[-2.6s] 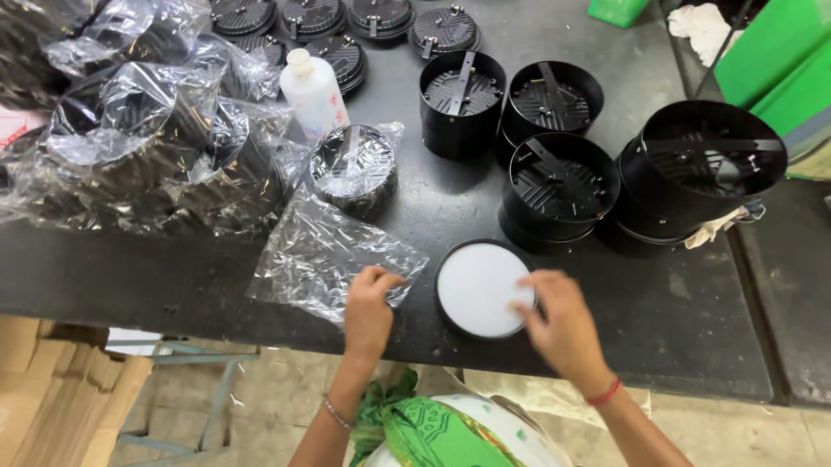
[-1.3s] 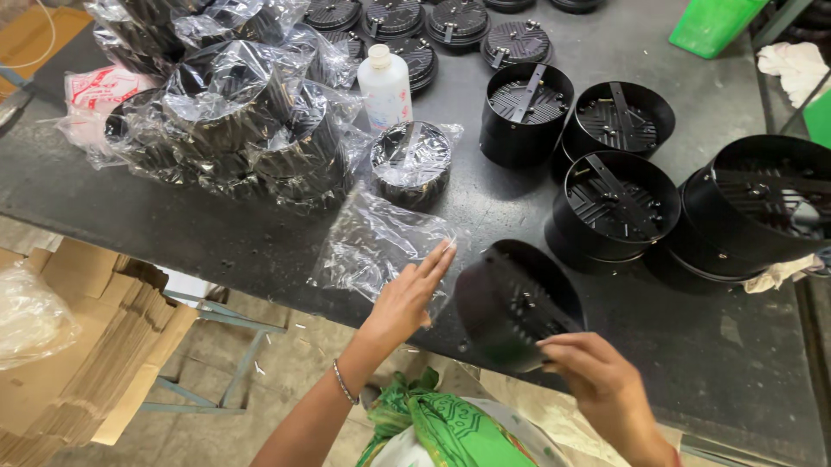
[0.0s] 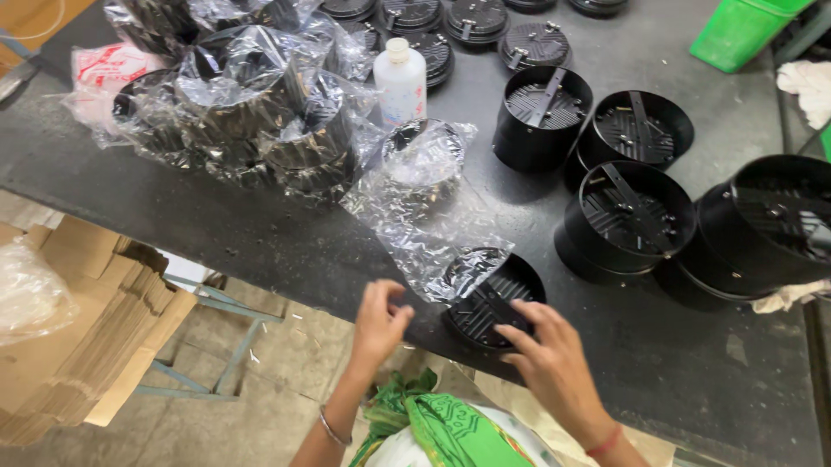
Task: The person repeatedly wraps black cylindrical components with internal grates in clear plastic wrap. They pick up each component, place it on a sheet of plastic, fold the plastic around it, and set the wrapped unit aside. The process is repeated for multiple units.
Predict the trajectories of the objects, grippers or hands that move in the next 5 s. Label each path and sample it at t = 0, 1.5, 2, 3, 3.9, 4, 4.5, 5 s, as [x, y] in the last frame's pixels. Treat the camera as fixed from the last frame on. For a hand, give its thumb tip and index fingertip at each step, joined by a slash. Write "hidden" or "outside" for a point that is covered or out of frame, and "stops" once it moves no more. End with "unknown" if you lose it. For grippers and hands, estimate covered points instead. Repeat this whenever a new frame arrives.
black cylindrical component with grate: [493, 301] [494, 271] [475, 291] [462, 304] [481, 267] [478, 256] [459, 245] [456, 244]
clear plastic bag: [426, 231] [401, 248] [395, 265] [423, 246] [478, 243] [476, 247] [464, 258] [466, 265]
left hand: [411, 305]/[403, 284] [465, 326]/[464, 318] [482, 233]/[469, 236] [527, 294]/[523, 292] [446, 318]/[443, 316] [449, 333]/[446, 331] [435, 345]/[430, 346] [427, 321]/[445, 275]
right hand: [511, 357]/[505, 331] [520, 310]/[511, 301] [517, 340]/[497, 329] [496, 366]/[477, 355] [489, 312]/[477, 294] [484, 294]/[472, 279] [480, 287]/[459, 265] [529, 337]/[566, 285]

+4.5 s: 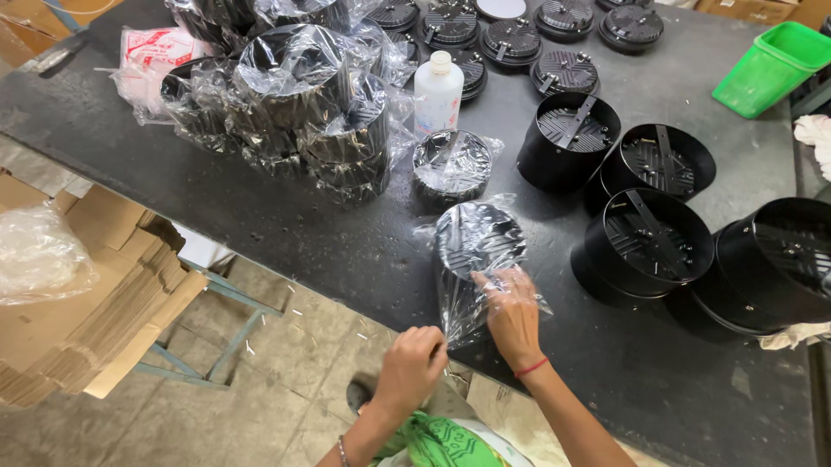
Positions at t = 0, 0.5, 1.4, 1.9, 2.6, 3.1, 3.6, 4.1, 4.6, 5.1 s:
black cylindrical component with grate: [479, 253] [476, 252] [472, 248] [478, 226] hidden hidden hidden hidden hidden [445, 146]
clear plastic bag: [483, 266] [484, 273] [470, 245] [478, 222] hidden hidden hidden hidden hidden [447, 143]
clear plastic bag: hidden hidden hidden hidden hidden hidden hidden [99, 253] [102, 278] [241, 233]
bundle of clear plastic bags: [39, 256] [39, 256] [39, 256] [39, 256] [39, 256] [39, 256] [28, 251] [56, 254] [54, 262] outside
left hand: [446, 348]/[441, 348] [440, 323]/[463, 280] [470, 269]/[474, 264] [488, 289]/[477, 263] [117, 284]/[100, 269] [96, 292]/[89, 255] [92, 289]/[83, 250] [122, 285]/[103, 257] [113, 283]/[104, 267] [76, 262]/[26, 236]
right hand: [494, 296]/[476, 272] [538, 350]/[579, 302] [497, 297]/[493, 276] [516, 282]/[504, 271] [382, 185]/[374, 180] [176, 269]/[141, 265] [144, 275]/[125, 270] [128, 262]/[125, 262] [156, 246]/[154, 240] [298, 218]/[294, 220]

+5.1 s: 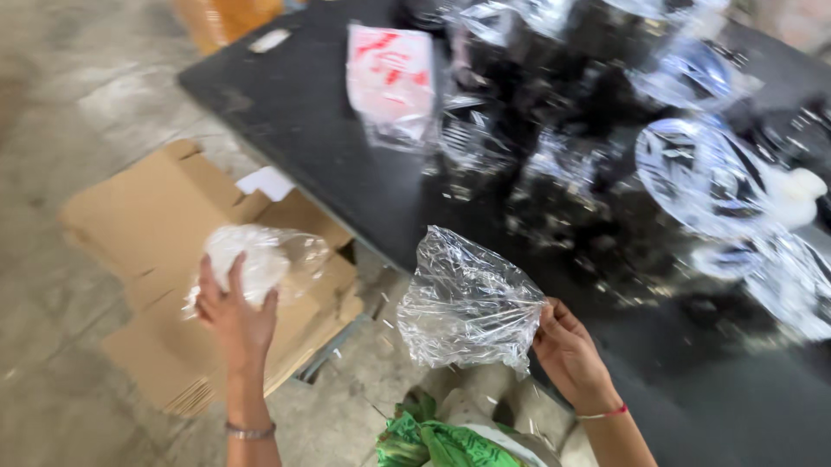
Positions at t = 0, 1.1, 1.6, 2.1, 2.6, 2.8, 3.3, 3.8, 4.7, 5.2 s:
clear plastic bag: [467, 305] [751, 449] outside [714, 420] [698, 420] [732, 430] [733, 427] [718, 421] [711, 402] [702, 399]
bundle of clear plastic bags: [253, 263] [356, 325] stops
left hand: [283, 289]/[247, 255] outside [641, 422]/[655, 426] [674, 365]/[699, 354] outside outside outside outside/[802, 453] outside outside
right hand: [548, 311]/[541, 311] outside outside outside outside/[733, 440] outside outside outside outside [782, 454]/[767, 426]

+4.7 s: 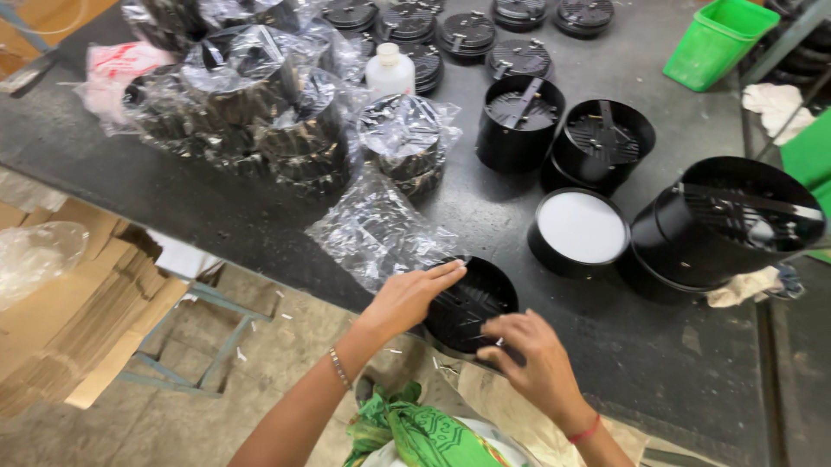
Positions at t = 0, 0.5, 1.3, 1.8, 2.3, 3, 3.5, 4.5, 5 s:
black cylindrical component with grate: [470, 305] [471, 309] [471, 309] [489, 328] [492, 338] [487, 321] [495, 316] [483, 317] [476, 308]
clear plastic bag: [383, 236] [377, 237] [385, 245] [408, 247] [418, 248] [412, 255] [405, 247] [402, 247] [403, 254]
left hand: [425, 292]/[463, 266] [421, 299]/[455, 270] [412, 309]/[403, 288] [436, 305]/[419, 278] [423, 329]/[427, 281] [430, 311]/[434, 292] [409, 309]/[419, 281] [414, 300]/[450, 252] [456, 316]/[480, 285]
right hand: [489, 349]/[492, 333] [460, 261]/[450, 245] [471, 257]/[469, 250] [500, 272]/[497, 270] [510, 275]/[508, 271] [509, 276]/[505, 278] [533, 301]/[527, 279] [522, 382]/[497, 367] [503, 367]/[477, 355]

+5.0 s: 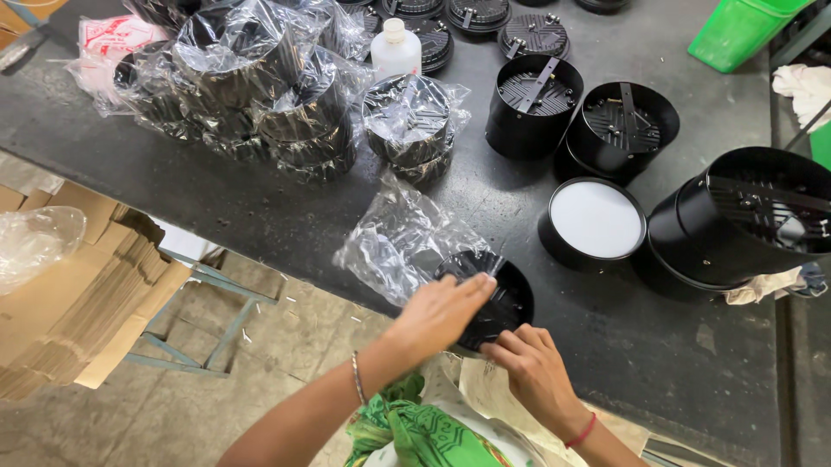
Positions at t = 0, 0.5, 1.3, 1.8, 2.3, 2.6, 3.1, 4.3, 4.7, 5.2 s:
black cylindrical component with grate: [484, 301] [485, 298] [461, 282] [472, 276] [467, 261] [464, 264] [458, 266] [480, 234] stops
clear plastic bag: [409, 244] [400, 235] [437, 226] [446, 215] [428, 251] [410, 247] [427, 248] [479, 258] [478, 260] [477, 234]
left hand: [463, 308]/[488, 276] [509, 241]/[489, 235] [535, 278]/[548, 260] [417, 288]/[418, 280] [461, 329]/[463, 320] [513, 280]/[492, 235] [535, 273]/[540, 262] [429, 337]/[423, 333] [400, 308]/[391, 262] [466, 286]/[470, 277]
right hand: [511, 360]/[485, 348] [504, 355]/[481, 339] [483, 343]/[466, 332] [484, 322]/[474, 312] [487, 317]/[467, 304] [488, 322]/[475, 315] [498, 326]/[489, 317] [470, 280]/[458, 259] [567, 338]/[586, 302] [514, 284]/[507, 266]

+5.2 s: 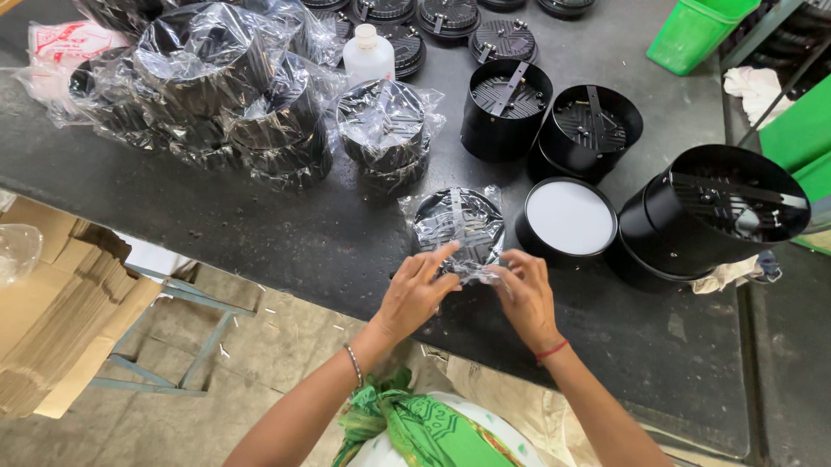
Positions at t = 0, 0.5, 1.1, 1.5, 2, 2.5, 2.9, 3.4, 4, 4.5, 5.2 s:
black cylindrical component with grate: [458, 233] [456, 229] [454, 223] [445, 174] [375, 94] hidden hidden hidden hidden hidden [326, 99]
clear plastic bag: [457, 236] [456, 227] [453, 222] [443, 171] [377, 86] hidden hidden hidden hidden hidden [327, 92]
clear plastic bag: hidden hidden hidden hidden hidden hidden hidden hidden [93, 285] [106, 289] [219, 243]
bundle of clear plastic bags: [17, 253] [17, 253] [17, 253] [17, 253] [17, 253] [17, 253] [17, 253] outside outside outside outside
left hand: [448, 289]/[452, 279] [444, 247]/[444, 232] [448, 268]/[450, 263] [436, 232]/[433, 217] [193, 296]/[148, 270] [39, 396]/outside outside [48, 274]/outside [64, 298]/[18, 262] [51, 282]/[24, 258] [189, 279]/[204, 245]
right hand: [496, 284]/[488, 267] [479, 251]/[488, 238] [483, 269]/[477, 259] [481, 228]/[474, 225] [414, 126]/[414, 122] [136, 156]/[132, 140] [76, 250]/[64, 245] [72, 266]/[65, 263] [103, 288]/[111, 287] [136, 290]/[136, 294] [203, 321]/[209, 306]

